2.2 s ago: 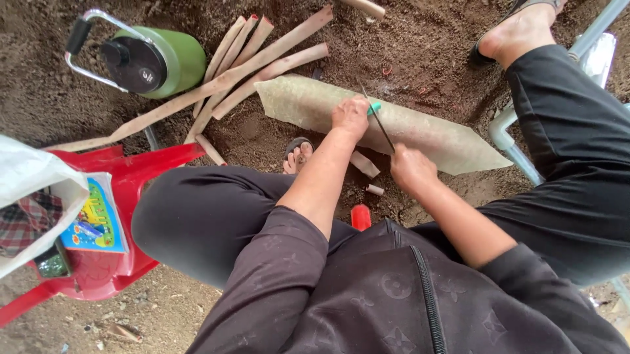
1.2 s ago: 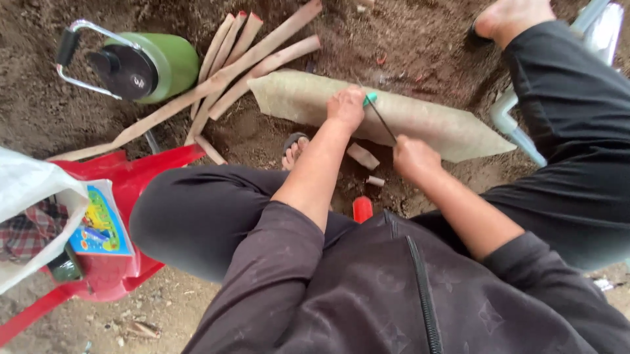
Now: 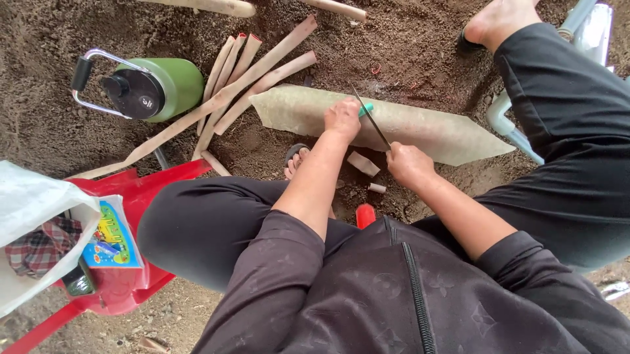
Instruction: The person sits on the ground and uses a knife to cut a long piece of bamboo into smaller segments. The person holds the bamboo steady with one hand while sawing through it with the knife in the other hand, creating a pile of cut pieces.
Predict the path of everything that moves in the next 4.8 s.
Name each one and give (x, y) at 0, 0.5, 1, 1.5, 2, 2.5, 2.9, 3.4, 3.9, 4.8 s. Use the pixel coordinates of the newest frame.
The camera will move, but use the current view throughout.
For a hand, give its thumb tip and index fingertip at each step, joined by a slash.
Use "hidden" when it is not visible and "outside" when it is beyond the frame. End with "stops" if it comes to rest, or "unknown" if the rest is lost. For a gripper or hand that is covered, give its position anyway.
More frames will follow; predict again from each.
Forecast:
thin saw blade knife: (373, 122) (365, 120) (373, 119) (381, 118) (379, 115) (385, 111) (391, 117) (405, 101) (384, 110) (386, 122)
short green pipe piece: (364, 109) (364, 120) (363, 122) (371, 104) (370, 105) (373, 106) (373, 101) (368, 88) (371, 93) (368, 94)
left hand: (352, 112)/(358, 111) (355, 120)/(358, 119) (354, 127)/(354, 123) (358, 100)/(360, 100) (361, 103)/(360, 104) (365, 102)/(365, 103) (364, 100)/(364, 99) (367, 98)/(363, 90) (367, 102)/(363, 96) (369, 102)/(359, 102)
right hand: (389, 152)/(395, 159) (380, 152)/(388, 157) (388, 159)/(389, 162) (391, 138)/(391, 143) (388, 142)/(389, 144) (395, 141)/(392, 146) (402, 151)/(405, 157) (409, 139)/(412, 143) (397, 149)/(404, 152) (400, 151)/(400, 158)

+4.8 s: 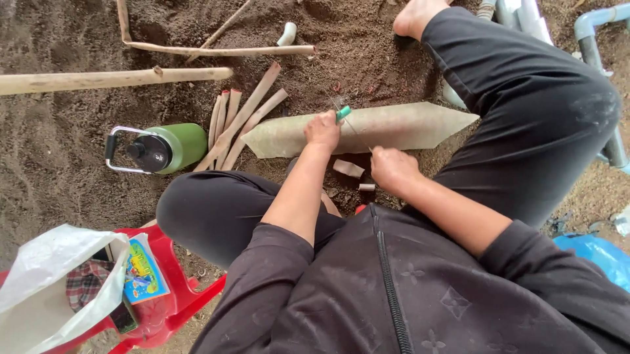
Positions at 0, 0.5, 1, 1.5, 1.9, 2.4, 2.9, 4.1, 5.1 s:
thin saw blade knife: (356, 134) (350, 113) (357, 118) (357, 125) (350, 110) (349, 110) (357, 126) (349, 113) (352, 125)
right hand: (376, 157)/(382, 163) (370, 145)/(375, 148) (370, 143)/(378, 146) (372, 149)/(379, 152) (368, 142)/(374, 142) (372, 142)/(375, 142) (378, 154)/(381, 156) (370, 148)/(372, 149) (369, 150)/(374, 152)

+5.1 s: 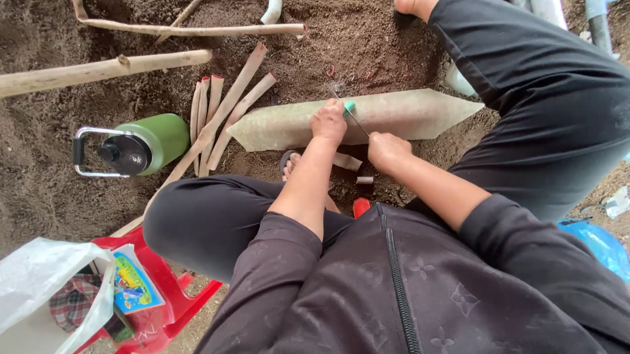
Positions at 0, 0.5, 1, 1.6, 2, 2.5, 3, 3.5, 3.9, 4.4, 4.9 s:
thin saw blade knife: (354, 119) (348, 107) (356, 119) (349, 107) (352, 115) (354, 119) (356, 119) (353, 115) (355, 121) (350, 115) (354, 124)

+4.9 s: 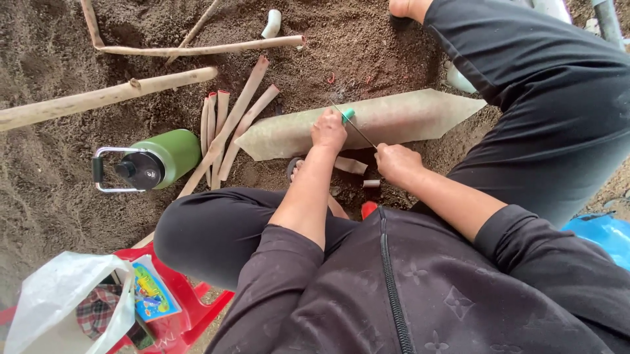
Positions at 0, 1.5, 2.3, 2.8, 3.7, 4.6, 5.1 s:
thin saw blade knife: (356, 129) (356, 130) (359, 133) (361, 139) (365, 134) (365, 138) (366, 140)
right hand: (376, 155)/(385, 159) (381, 154)/(384, 154) (377, 157)/(381, 156) (380, 164)/(388, 164) (381, 159)/(391, 163) (386, 162)/(393, 163) (386, 164)/(392, 166)

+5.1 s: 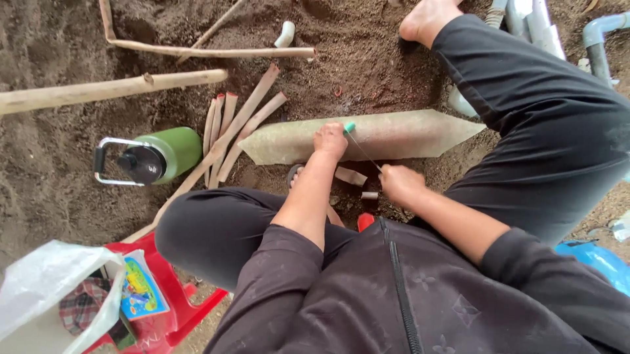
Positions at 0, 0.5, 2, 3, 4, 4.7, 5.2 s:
thin saw blade knife: (364, 151) (363, 144) (368, 150) (373, 148) (370, 145) (375, 151) (384, 159)
short green pipe piece: (348, 128) (351, 126) (353, 134) (365, 124) (366, 127) (369, 129) (381, 127)
left hand: (337, 135)/(341, 135) (342, 132)/(343, 132) (342, 138)/(345, 137) (359, 128)/(358, 127) (354, 130)/(352, 129) (360, 129)/(360, 130) (370, 127)/(369, 127)
right hand: (381, 176)/(387, 179) (379, 167)/(386, 174) (386, 181)/(391, 172) outside outside outside outside/(449, 4)

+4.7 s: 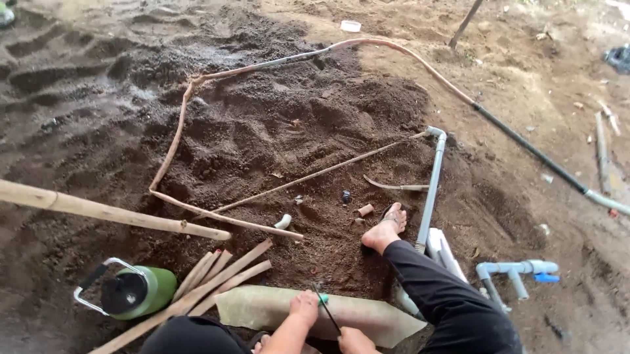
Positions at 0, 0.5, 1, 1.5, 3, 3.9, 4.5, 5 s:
thin saw blade knife: (330, 316) (342, 312) (341, 316) (339, 309) (341, 311) (347, 317) (344, 319) (335, 319)
right hand: (401, 202)/(405, 216) (390, 215)/(384, 218) (354, 339)/(357, 346) (354, 335)/(358, 341) (354, 334)/(360, 340) (361, 347)/outside (359, 351)/outside outside

